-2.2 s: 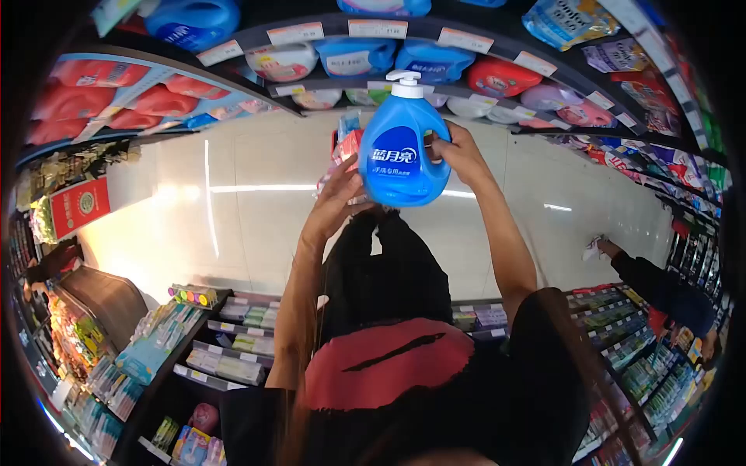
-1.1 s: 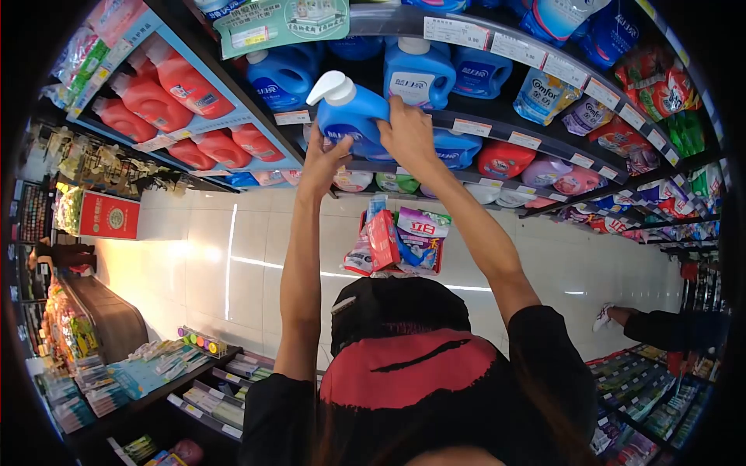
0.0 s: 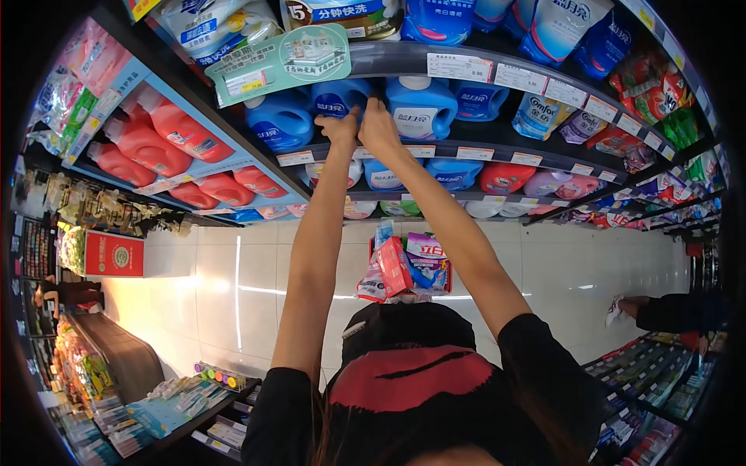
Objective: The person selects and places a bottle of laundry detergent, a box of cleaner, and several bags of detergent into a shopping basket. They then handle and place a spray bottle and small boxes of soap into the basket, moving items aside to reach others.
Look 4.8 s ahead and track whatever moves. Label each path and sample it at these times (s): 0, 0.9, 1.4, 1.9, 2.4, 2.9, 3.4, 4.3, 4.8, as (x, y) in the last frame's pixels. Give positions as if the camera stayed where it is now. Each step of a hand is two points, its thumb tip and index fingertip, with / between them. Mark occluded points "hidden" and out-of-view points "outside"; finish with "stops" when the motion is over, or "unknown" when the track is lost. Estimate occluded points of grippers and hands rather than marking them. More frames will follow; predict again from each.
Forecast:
blue pump detergent bottle: (339, 99) (335, 101) hidden hidden hidden (353, 89) stops
red washing machine cleaner box: (393, 266) (393, 266) (393, 266) (393, 262) (396, 252) (421, 253) (500, 233) (625, 157) (622, 154)
left hand: (360, 110)/(318, 115) (349, 96)/(329, 95) (378, 313)/(376, 312) (374, 338)/(369, 336) (398, 293)/(386, 269) (385, 268)/(389, 255) (469, 232)/(469, 220) (617, 160)/(612, 146) (615, 153)/(611, 131)
right hand: (364, 117)/(372, 100) (454, 286)/(457, 285) (429, 297)/(435, 299) (396, 281)/(410, 275) (399, 271)/(413, 271) (481, 241)/(469, 246) (541, 242)/(536, 238) (648, 169)/(640, 160) (643, 161)/(637, 159)

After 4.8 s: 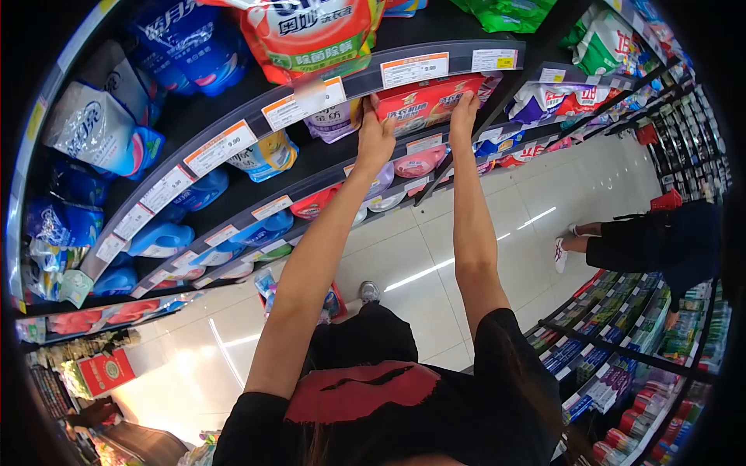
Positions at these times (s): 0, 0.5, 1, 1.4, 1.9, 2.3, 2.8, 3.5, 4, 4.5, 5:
blue capped detergent bottle: hidden (280, 309) (280, 309) (280, 309) (278, 309) (256, 327) (208, 333) (193, 296) (187, 222) (194, 208) (207, 198)
left hand: (392, 119)/(370, 92) (389, 170)/(369, 145) (300, 356)/(298, 355) (291, 390)/(292, 390) (298, 399)/(300, 399) (277, 377)/(281, 376) (195, 346)/(207, 335) (192, 318)/(183, 296) (186, 241)/(163, 225) (169, 252)/(148, 259) (164, 249)/(143, 247)
right hand: (471, 92)/(467, 92) (451, 133)/(450, 134) (340, 317)/(343, 317) (289, 314)/(293, 310) (274, 311)/(279, 308) (253, 332)/(258, 330) (209, 334)/(209, 330) (200, 294)/(208, 277) (210, 210)/(210, 199) (204, 197)/(216, 179) (216, 184)/(230, 167)

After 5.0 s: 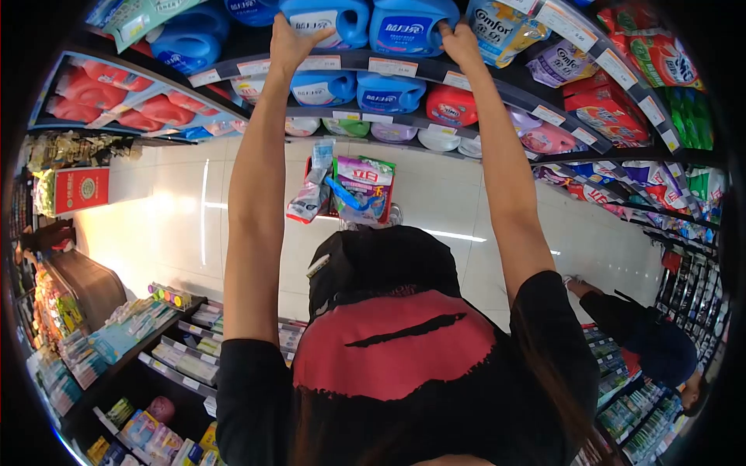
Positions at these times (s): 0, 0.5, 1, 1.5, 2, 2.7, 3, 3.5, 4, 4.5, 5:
white and blue detergent pouch: (311, 189) (311, 189) (311, 189) (311, 189) (310, 183) (295, 179) (299, 167) (365, 104) (344, 94) (325, 98) (319, 38)

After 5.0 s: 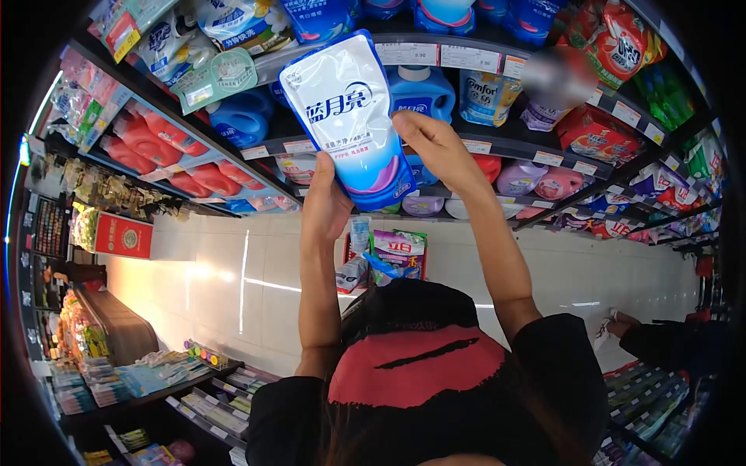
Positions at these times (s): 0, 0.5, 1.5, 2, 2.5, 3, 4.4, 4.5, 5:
white and blue detergent pouch: (350, 122) (286, 64) (380, 32) (388, 108) (392, 107) (370, 105) outside outside outside
left hand: (334, 155)/(347, 139) (329, 93)/(297, 74) (403, 73)/(382, 55) (402, 112)/(457, 106) (414, 108)/(464, 108) (396, 111)/(438, 113) outside outside outside
right hand: (395, 122)/(387, 134) (436, 15)/outside (452, 56)/(431, 52) (432, 84)/(419, 79) (425, 73)/(422, 72) (411, 95)/(416, 86) outside outside (390, 8)/outside

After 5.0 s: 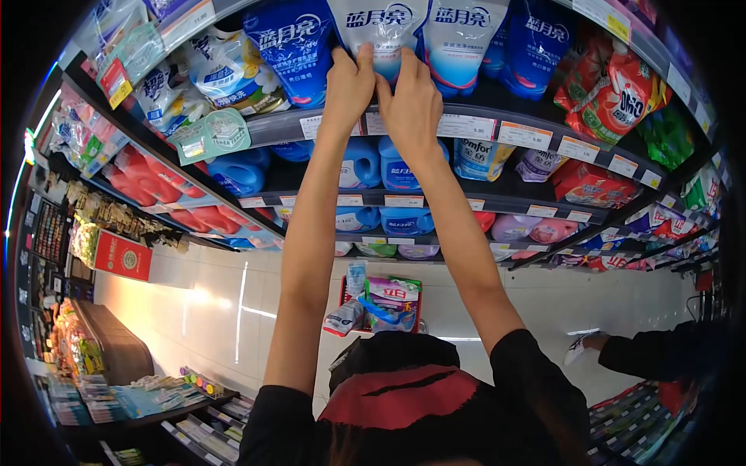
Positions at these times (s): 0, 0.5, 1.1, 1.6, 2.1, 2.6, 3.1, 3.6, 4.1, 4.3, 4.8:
white and blue detergent pouch: (379, 28) (370, 25) (367, 30) (370, 43) hidden hidden hidden hidden hidden hidden hidden
dark blue detergent pouch with pale back: (356, 277) (356, 277) (356, 277) (356, 277) (356, 277) (356, 277) (358, 270) (330, 278) (310, 278) (311, 266) (367, 253)
left hand: (374, 48)/(355, 61) (376, 54)/(346, 58) (378, 80)/(357, 68) (372, 89)/(360, 87) (330, 279)/(322, 274) (349, 308)/(343, 305) (353, 268)/(352, 268) (329, 282)/(334, 281) (279, 253)/(292, 261) (279, 218)/(285, 225) (340, 174)/(341, 167)
right hand: (381, 76)/(409, 51) (379, 73)/(407, 56) (381, 84)/(406, 71) (369, 83)/(406, 62) (435, 296)/(443, 286) (449, 381)/(452, 383) (425, 363)/(428, 364) (398, 333)/(400, 332) (361, 253)/(354, 253) (356, 264)/(347, 253) (401, 250)/(392, 259)

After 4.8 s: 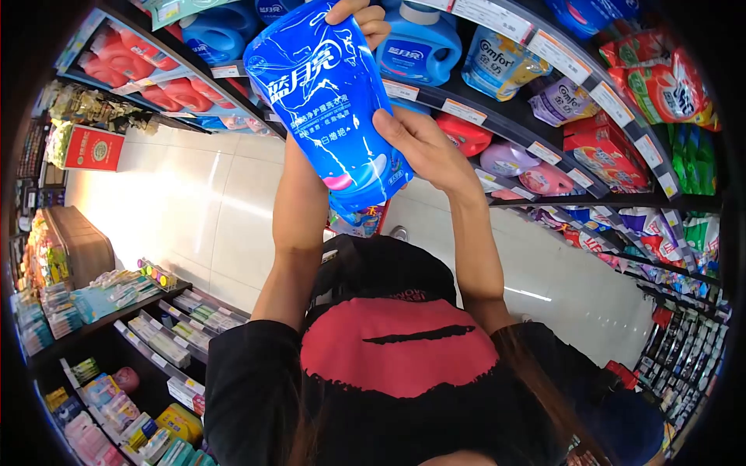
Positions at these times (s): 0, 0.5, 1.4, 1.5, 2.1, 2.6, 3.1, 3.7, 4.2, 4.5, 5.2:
dark blue detergent pouch with pale back: (330, 107) (363, 126) (539, 111) (553, 111) (596, 32) hidden (602, 121) (588, 139) (590, 149) (587, 128) (642, 26)
left hand: (319, 9)/outside (345, 2)/outside (465, 120)/(490, 95) (502, 132)/(498, 88) (553, 70)/(523, 22) (608, 25)/outside (567, 91)/(611, 128) (553, 113)/(601, 160) (557, 123)/(604, 168) (566, 136)/(593, 160) (632, 36)/outside
right hand: (377, 116)/(363, 130) (403, 129)/(385, 145) (576, 112)/(545, 101) (587, 103)/(558, 92) (606, 111)/(586, 88) (623, 109)/(625, 95) (615, 103)/(585, 70) (601, 102)/(583, 84) (600, 99)/(582, 83) (584, 92)/(572, 75) (622, 49)/(641, 43)

